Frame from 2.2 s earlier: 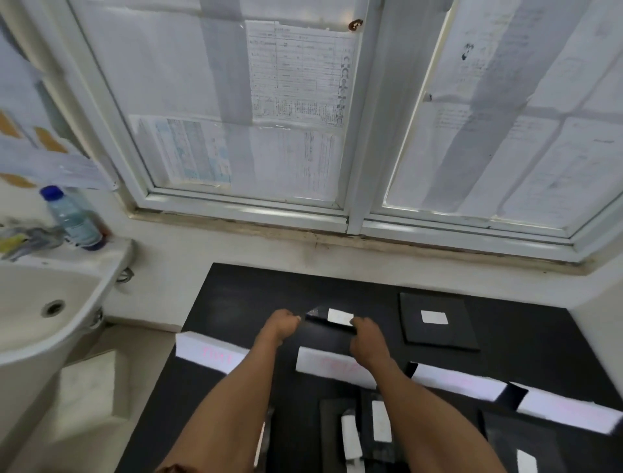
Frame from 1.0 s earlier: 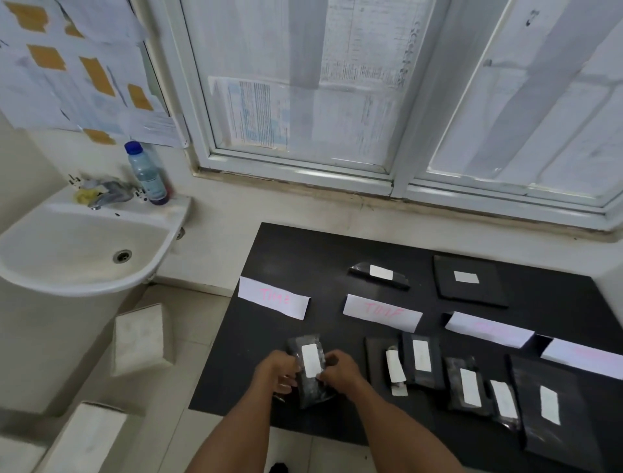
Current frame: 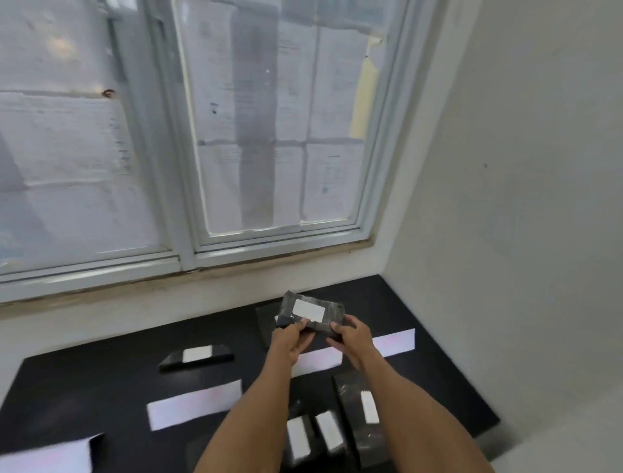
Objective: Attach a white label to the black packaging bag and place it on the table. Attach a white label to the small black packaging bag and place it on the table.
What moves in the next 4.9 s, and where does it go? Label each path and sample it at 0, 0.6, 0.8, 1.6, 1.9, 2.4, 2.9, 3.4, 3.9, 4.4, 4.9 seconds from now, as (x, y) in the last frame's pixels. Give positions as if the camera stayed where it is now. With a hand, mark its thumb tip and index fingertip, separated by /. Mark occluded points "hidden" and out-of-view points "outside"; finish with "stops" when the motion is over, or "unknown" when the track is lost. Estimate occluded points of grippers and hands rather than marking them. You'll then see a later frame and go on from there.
glossy black packaging bag: (311, 313) (364, 306) (363, 313) (373, 311) stops
small flat black packet: outside outside outside outside outside outside outside (105, 455) (129, 383) (241, 336) (207, 329)
left hand: (309, 323)/(305, 320) (353, 305)/(357, 308) (357, 312)/(353, 313) (341, 287)/(343, 286) (227, 356)/(230, 357) outside outside outside (50, 421)/(64, 415) (208, 343)/(211, 347) (186, 332)/(187, 330)
right hand: (331, 326)/(333, 318) (393, 299)/(397, 295) (392, 298)/(392, 300) (367, 293)/(365, 289) (276, 352)/(278, 346) outside outside outside (108, 406)/(118, 398) (250, 341)/(252, 340) (222, 320)/(223, 318)

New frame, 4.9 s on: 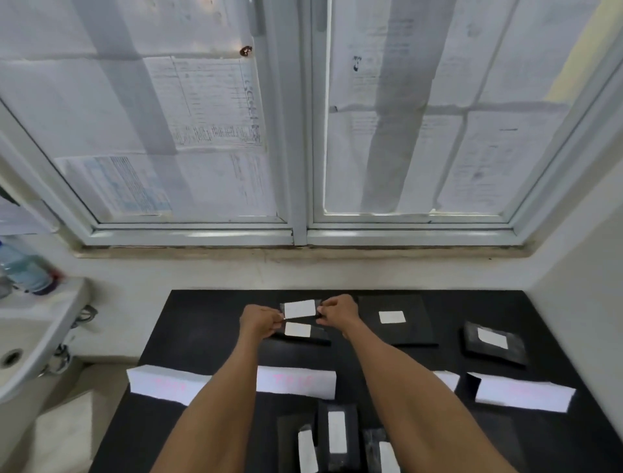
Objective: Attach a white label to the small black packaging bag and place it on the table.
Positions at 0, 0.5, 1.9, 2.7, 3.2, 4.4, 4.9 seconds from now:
small flat black packet: (300, 309) (303, 327) (296, 325) (299, 328) (291, 275) (196, 231) (181, 283)
left hand: (280, 320)/(282, 318) (282, 323)/(282, 325) (272, 325)/(272, 331) (277, 328)/(282, 321) (266, 287)/(267, 273) (161, 263)/(154, 246) (146, 299)/(145, 291)
right hand: (315, 316)/(317, 312) (315, 323)/(314, 322) (316, 326)/(317, 330) (312, 330)/(310, 321) (310, 292)/(305, 274) (216, 249)/(210, 229) (184, 290)/(183, 277)

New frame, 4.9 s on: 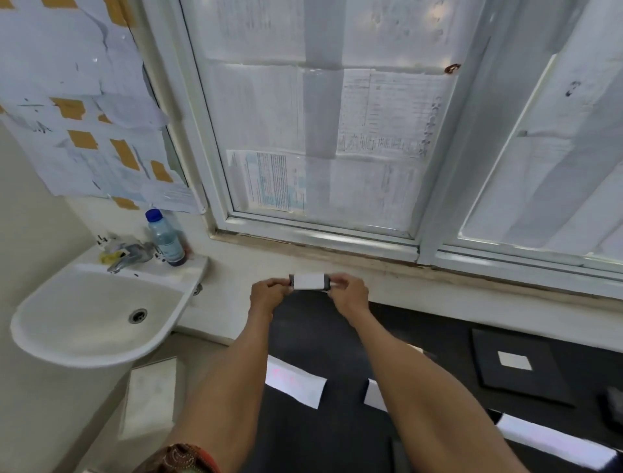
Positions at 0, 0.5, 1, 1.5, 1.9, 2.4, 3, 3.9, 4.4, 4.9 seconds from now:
small flat black packet: (310, 282) (301, 337) stops
tiny white-labelled black packet: outside outside outside outside outside outside (453, 398) (428, 327) (413, 334) (409, 344)
left hand: (294, 293)/(292, 285) (284, 333)/(286, 332) (292, 320)/(293, 319) (373, 369)/(373, 363) outside outside (463, 434)/(461, 402) (421, 337)/(425, 324) (405, 333)/(410, 328) (397, 338)/(401, 334)
right hand: (331, 292)/(328, 278) (313, 346)/(319, 330) (319, 339)/(325, 322) (426, 399)/(428, 382) outside outside (481, 411)/(481, 401) (447, 342)/(446, 328) (430, 341)/(424, 335) (430, 349)/(426, 341)

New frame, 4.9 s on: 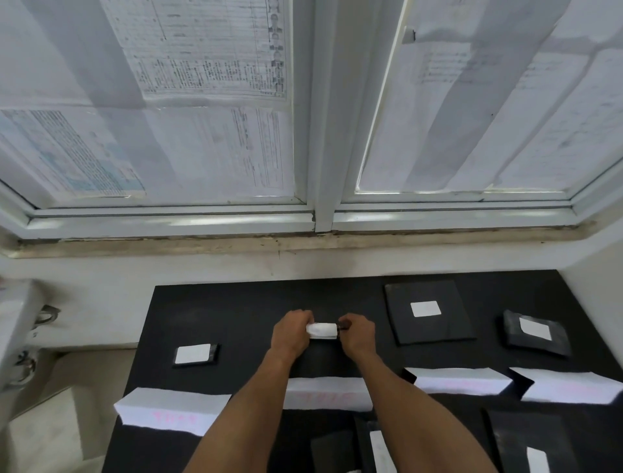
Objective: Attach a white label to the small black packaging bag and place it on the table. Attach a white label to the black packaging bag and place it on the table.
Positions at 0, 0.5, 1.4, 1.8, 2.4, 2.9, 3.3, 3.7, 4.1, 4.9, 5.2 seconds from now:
matte black packaging bag: (378, 449) (378, 449) (380, 456) (379, 452) (371, 449) (379, 414) (402, 368) (403, 328) (375, 301) (175, 335) (173, 334)
left hand: (306, 330)/(312, 323) (307, 328)/(312, 314) outside outside outside (363, 465)/(367, 451) (394, 429)/(384, 393) (391, 386)/(379, 355) (358, 347)/(345, 324) (125, 359)/(122, 359) (116, 347)/(126, 343)
right hand: (345, 330)/(340, 321) (351, 329)/(349, 318) outside/(407, 464) outside/(408, 428) outside (431, 461)/(424, 439) (458, 421)/(455, 408) (462, 378)/(450, 352) (423, 341)/(415, 314) (197, 354)/(196, 343) (186, 350)/(186, 338)

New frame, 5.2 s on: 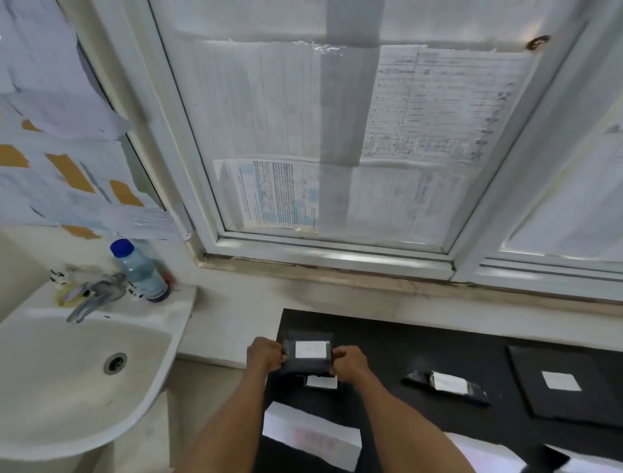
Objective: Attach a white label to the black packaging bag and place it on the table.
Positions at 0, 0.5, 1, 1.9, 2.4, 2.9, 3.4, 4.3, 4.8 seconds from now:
small flat black packet: (322, 382) (319, 381) (359, 357) (321, 362) (312, 358) stops
matte black packaging bag: (309, 354) (306, 356) (311, 358) (317, 374) stops
left hand: (274, 356)/(278, 354) (281, 355)/(282, 357) (285, 357)/(286, 358) (301, 357)/(302, 356) (462, 419)/(449, 402) outside outside outside outside
right hand: (334, 371)/(330, 360) (328, 385)/(330, 359) (372, 367)/(368, 345) (349, 367)/(358, 347) (569, 458)/(573, 440) outside outside outside outside

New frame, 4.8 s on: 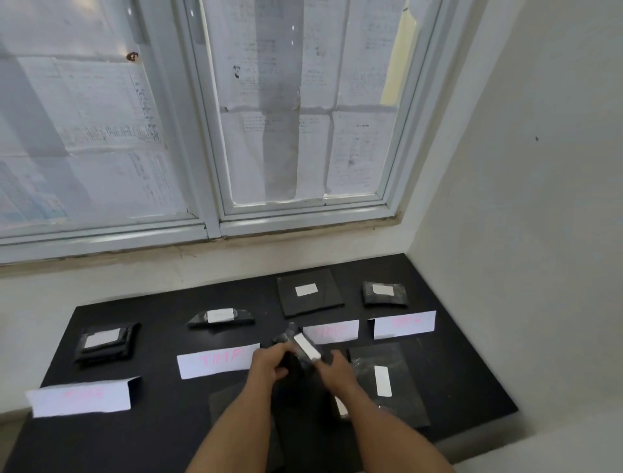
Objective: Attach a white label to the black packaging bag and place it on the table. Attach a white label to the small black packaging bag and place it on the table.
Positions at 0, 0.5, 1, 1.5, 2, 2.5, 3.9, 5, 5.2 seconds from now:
crinkled black packaging bag: (303, 348) (331, 290) (376, 288) (378, 296) (373, 289) (381, 278) (382, 284) (382, 284) hidden
small glossy black bag: (341, 407) (341, 407) hidden hidden hidden hidden (340, 377) (100, 327) (82, 321)
left hand: (298, 357)/(288, 353) (328, 305)/(325, 295) (380, 279)/(376, 284) (387, 277)/(382, 282) (387, 276)/(380, 279) (375, 271)/(365, 275) (327, 383)/(335, 368) (84, 343)/(89, 332) (64, 335)/(69, 324)
right hand: (313, 363)/(323, 362) (348, 300)/(347, 290) (401, 283)/(399, 274) (404, 280)/(402, 277) (397, 271)/(397, 268) (393, 272)/(402, 267) (342, 375)/(350, 369) (112, 326)/(112, 330) (92, 322)/(93, 326)

